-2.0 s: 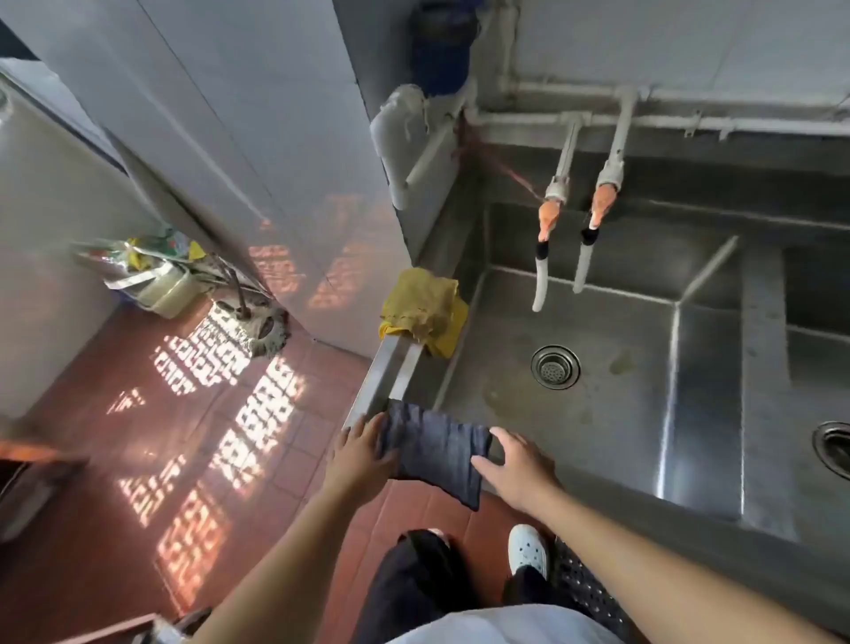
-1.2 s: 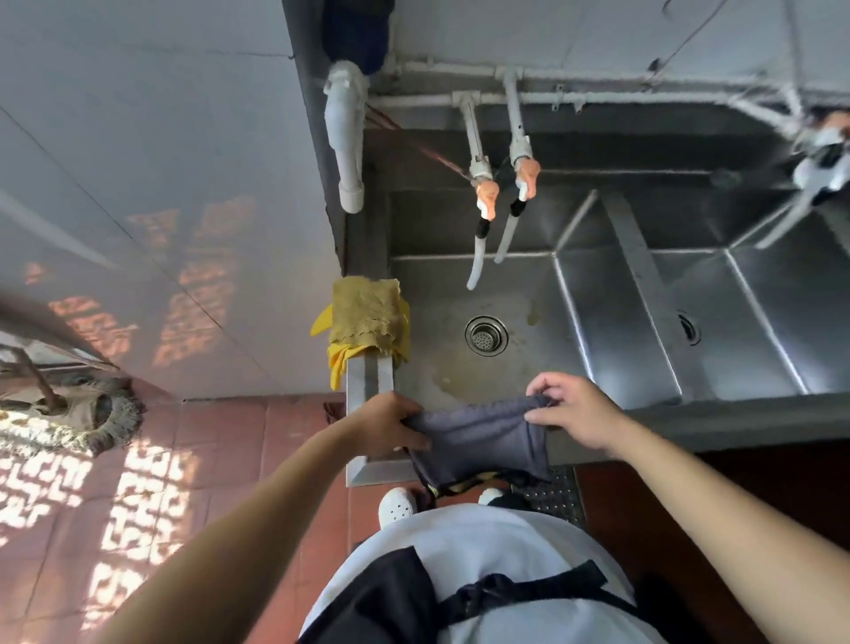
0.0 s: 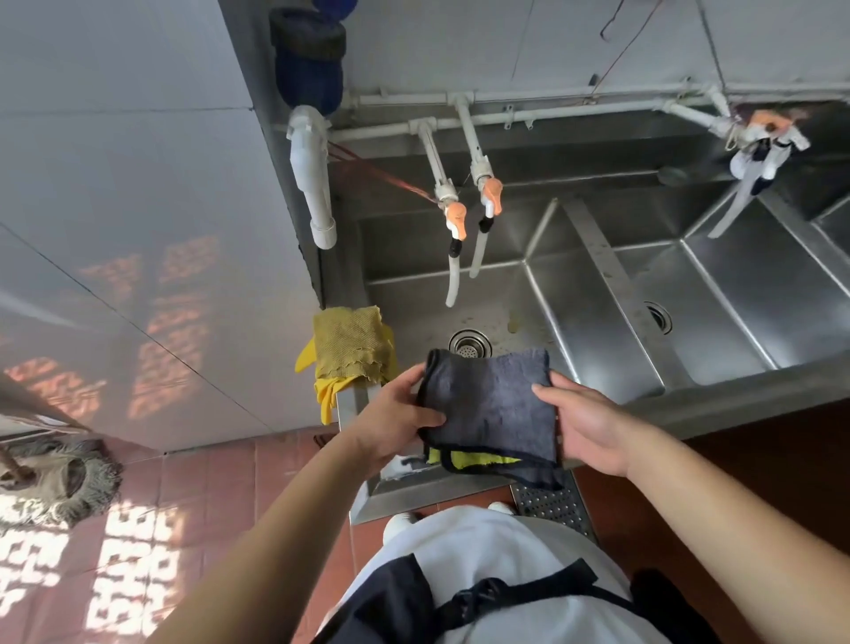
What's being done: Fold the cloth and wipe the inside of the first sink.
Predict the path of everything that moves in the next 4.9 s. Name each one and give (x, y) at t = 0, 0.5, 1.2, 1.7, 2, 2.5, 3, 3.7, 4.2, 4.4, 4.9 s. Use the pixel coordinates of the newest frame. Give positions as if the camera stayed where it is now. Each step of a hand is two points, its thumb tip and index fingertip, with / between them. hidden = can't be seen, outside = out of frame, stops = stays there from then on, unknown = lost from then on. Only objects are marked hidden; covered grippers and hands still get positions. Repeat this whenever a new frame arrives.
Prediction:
dark gray cloth with yellow lining: (489, 412) (498, 364) (543, 359) (534, 332) (528, 331) (484, 351) (396, 267) (405, 302) (415, 379) (420, 401) (433, 442)
left hand: (443, 428)/(455, 376) (533, 412)/(521, 343) (534, 342)/(527, 325) (546, 368)/(539, 366) (512, 367)/(524, 374) (481, 341)/(480, 339) (391, 267)/(385, 268) (422, 315)/(414, 296) (439, 393)/(432, 373) (443, 418)/(438, 400) (454, 450)/(447, 448)
right hand: (529, 387)/(511, 370) (502, 358)/(489, 343) (558, 345)/(543, 329) (542, 323)/(533, 308) (537, 325)/(533, 310) (495, 334)/(490, 328) (510, 355)/(517, 350) (497, 372)/(504, 342) (501, 398)/(498, 378) (506, 410)/(505, 407) (522, 419)/(526, 433)

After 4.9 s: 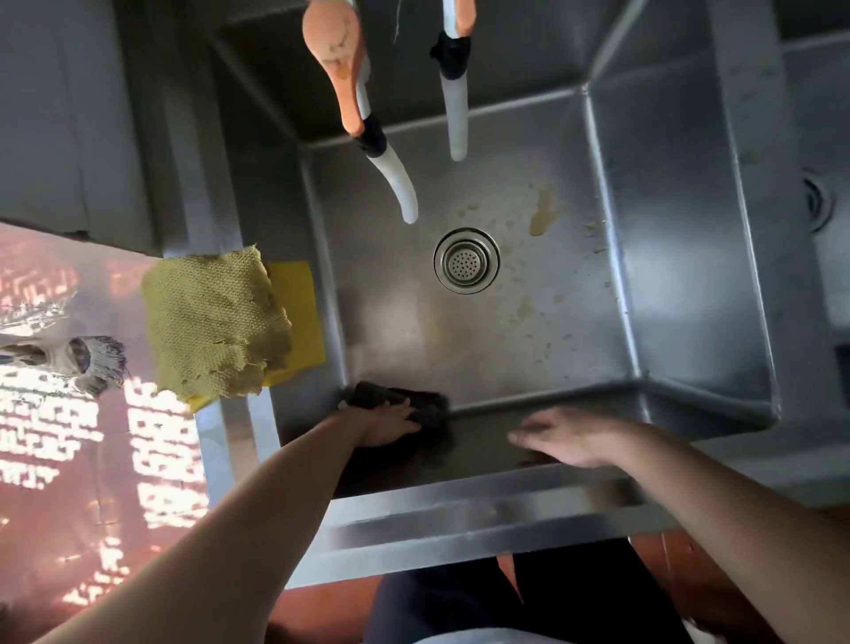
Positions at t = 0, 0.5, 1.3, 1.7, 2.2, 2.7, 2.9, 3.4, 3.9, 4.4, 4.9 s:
dark gray cloth with yellow lining: (396, 409) (404, 413) (376, 166) (413, 213) (436, 375) (452, 410) (474, 388) (506, 297) (513, 285) (462, 141) (532, 292)
left hand: (418, 429)/(418, 410) (440, 372)/(423, 390) (417, 170)/(399, 144) (442, 247)/(441, 220) (453, 407)/(469, 379) (474, 398)/(475, 403) (479, 356)/(483, 370) (503, 275)/(520, 263) (459, 310)/(454, 290) (427, 339)/(389, 306) (427, 348)/(390, 306)
right hand: (507, 433)/(516, 433) (586, 316)/(586, 274) (536, 293)/(559, 242) (521, 305)/(554, 244) (520, 314)/(551, 250) (528, 298)/(547, 258) (531, 294)/(537, 275) (485, 296)/(487, 277) (510, 272)/(504, 269) (463, 176)/(431, 148) (529, 326)/(497, 300)

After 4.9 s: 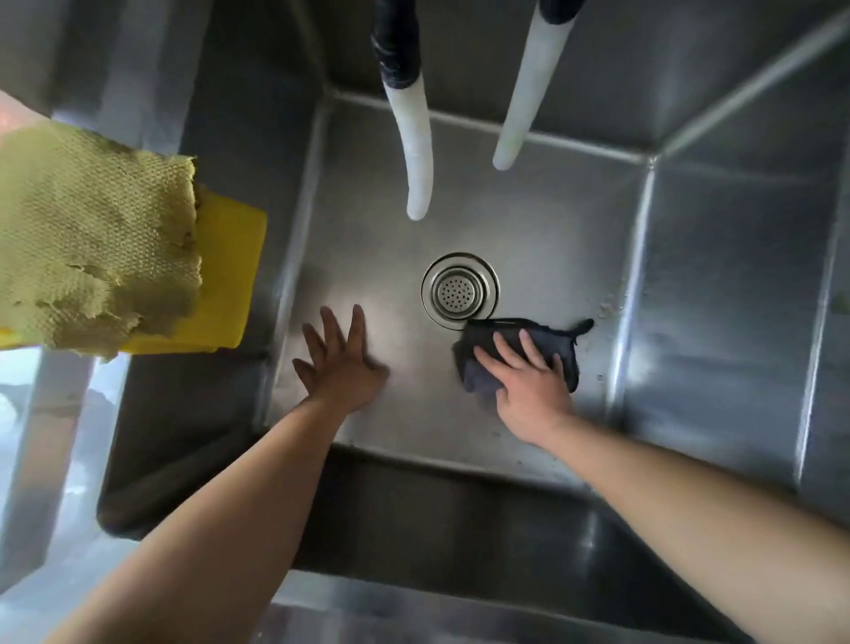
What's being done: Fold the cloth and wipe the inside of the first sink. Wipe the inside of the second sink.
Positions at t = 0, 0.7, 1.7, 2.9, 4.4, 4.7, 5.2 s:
dark gray cloth with yellow lining: (518, 353) (484, 444) (409, 470) (602, 182) (552, 465) (484, 469) (415, 541)
left hand: (378, 370)/(354, 307) (379, 369)/(354, 307) (373, 355)/(364, 306) (430, 349)/(375, 302) (394, 380)/(377, 309) (377, 370)/(378, 319) (359, 411)/(360, 376)
right hand: (501, 390)/(476, 347) (466, 431)/(452, 423) (396, 457)/(399, 456) (563, 216)/(578, 172) (522, 494)/(525, 460) (467, 497)/(458, 455) (410, 538)/(387, 518)

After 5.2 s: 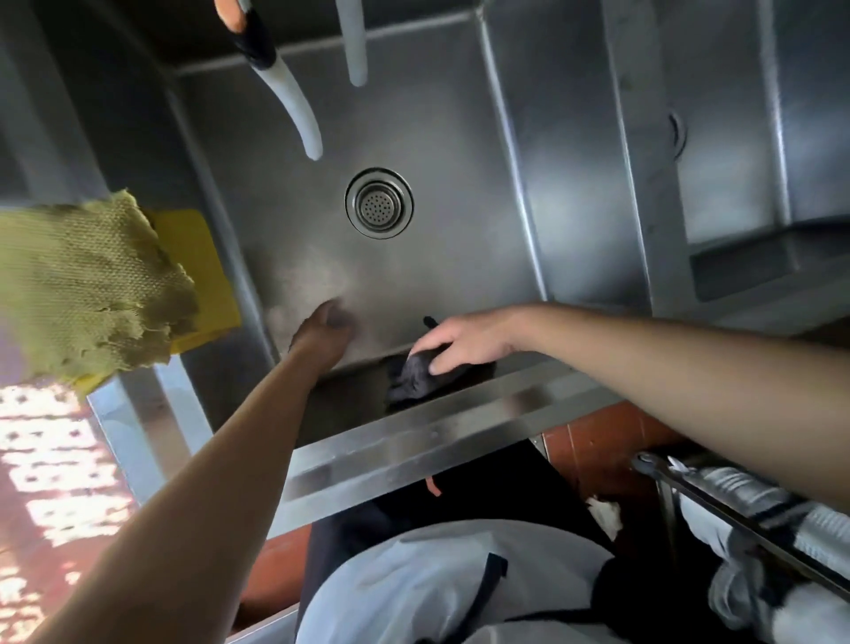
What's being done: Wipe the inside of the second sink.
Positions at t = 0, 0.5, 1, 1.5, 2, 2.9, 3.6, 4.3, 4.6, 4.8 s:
dark gray cloth with yellow lining: (436, 373) (568, 316) (839, 228) (769, 159) outside (685, 273) (559, 401) (698, 469) outside outside
left hand: (354, 325)/(340, 303) (531, 363)/(544, 255) (832, 196)/(808, 165) (719, 191)/(700, 147) (543, 376)/(491, 356) (513, 451)/(487, 411) (412, 549)/(372, 505) (489, 492)/(490, 454) (615, 410)/(646, 379) (678, 340)/(689, 300)
right hand: (431, 372)/(412, 372) (598, 318)/(575, 300) outside/(819, 205) (784, 144)/(750, 138) outside (690, 310)/(657, 267) (547, 441)/(515, 401) (726, 453)/(709, 437) outside outside

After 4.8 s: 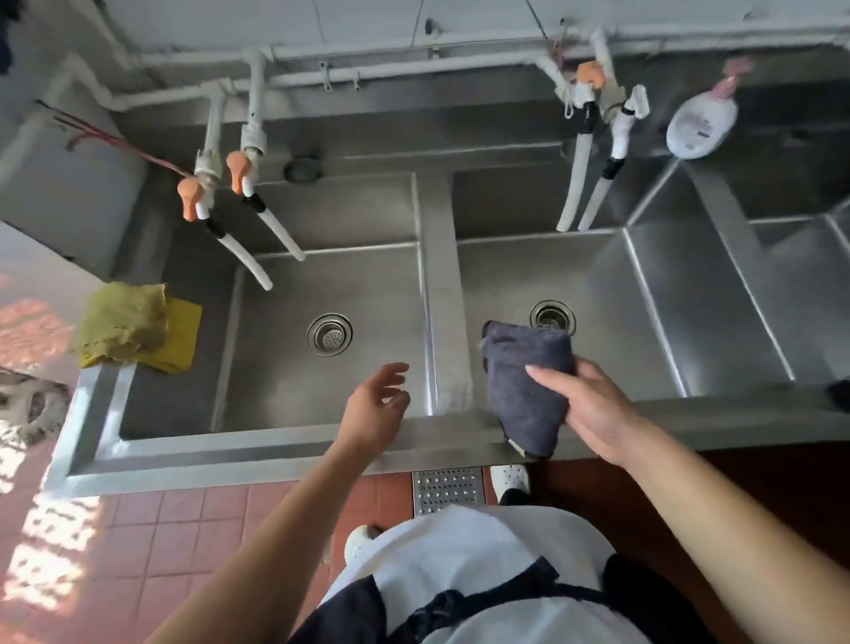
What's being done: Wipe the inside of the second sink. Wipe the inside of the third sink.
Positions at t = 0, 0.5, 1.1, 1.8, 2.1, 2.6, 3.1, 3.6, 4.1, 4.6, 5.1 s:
dark gray cloth with yellow lining: (529, 386) (626, 328) (538, 248) (543, 305) (503, 255) (497, 342) (542, 407) (542, 307) (574, 391) (567, 340) (620, 299)
left hand: (403, 396)/(412, 370) (478, 289)/(458, 252) (478, 226)/(463, 204) (470, 232)/(454, 201) (467, 235)/(454, 202) (466, 235)/(452, 204) (465, 237)/(452, 204) (463, 239)/(451, 205) (464, 239)/(453, 204) (472, 235)/(473, 215) (642, 310)/(621, 281)
right hand: (530, 367)/(517, 353) (627, 300)/(612, 303) (527, 249)/(531, 240) (526, 302)/(531, 290) (480, 244)/(489, 231) (481, 365)/(465, 349) (531, 415)/(516, 415) (533, 333)/(516, 318) (548, 394)/(553, 403) (575, 324)/(566, 319) (625, 268)/(611, 272)

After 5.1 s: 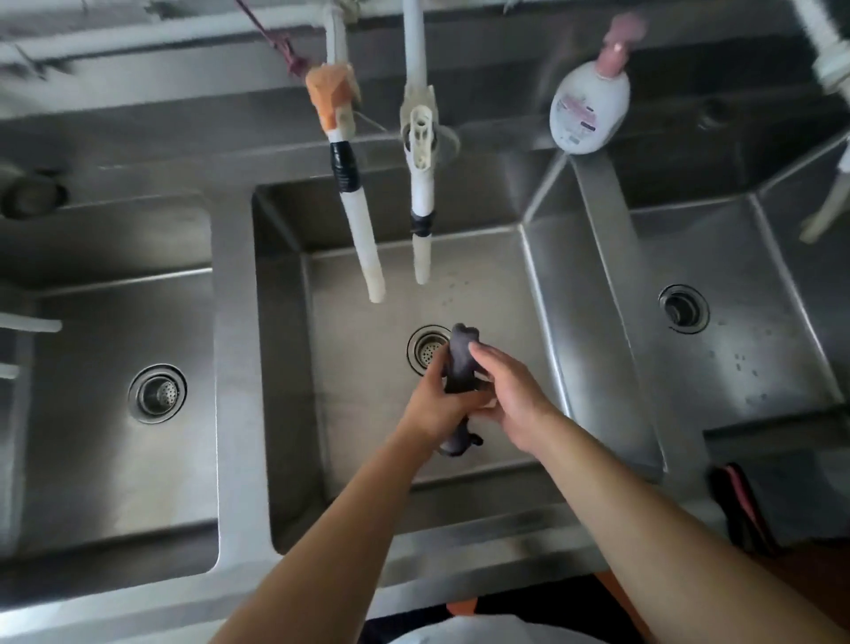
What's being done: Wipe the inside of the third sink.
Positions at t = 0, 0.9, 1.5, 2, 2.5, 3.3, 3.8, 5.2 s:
dark gray cloth with yellow lining: (461, 385) (397, 303) (510, 292) (428, 255) (499, 247) (533, 401) (507, 446) (418, 379)
left hand: (487, 400)/(468, 352) (420, 300)/(396, 288) (535, 297)/(527, 275) (437, 260)/(425, 253) (529, 250)/(518, 240) (545, 440)/(554, 419) (515, 473)/(529, 461) (449, 381)/(436, 352)
right hand: (464, 345)/(453, 344) (560, 271)/(565, 223) (558, 268)/(564, 223) (558, 268)/(563, 224) (559, 260)/(567, 214) (558, 450)/(559, 416) (546, 460)/(553, 448) (543, 461)/(551, 444)

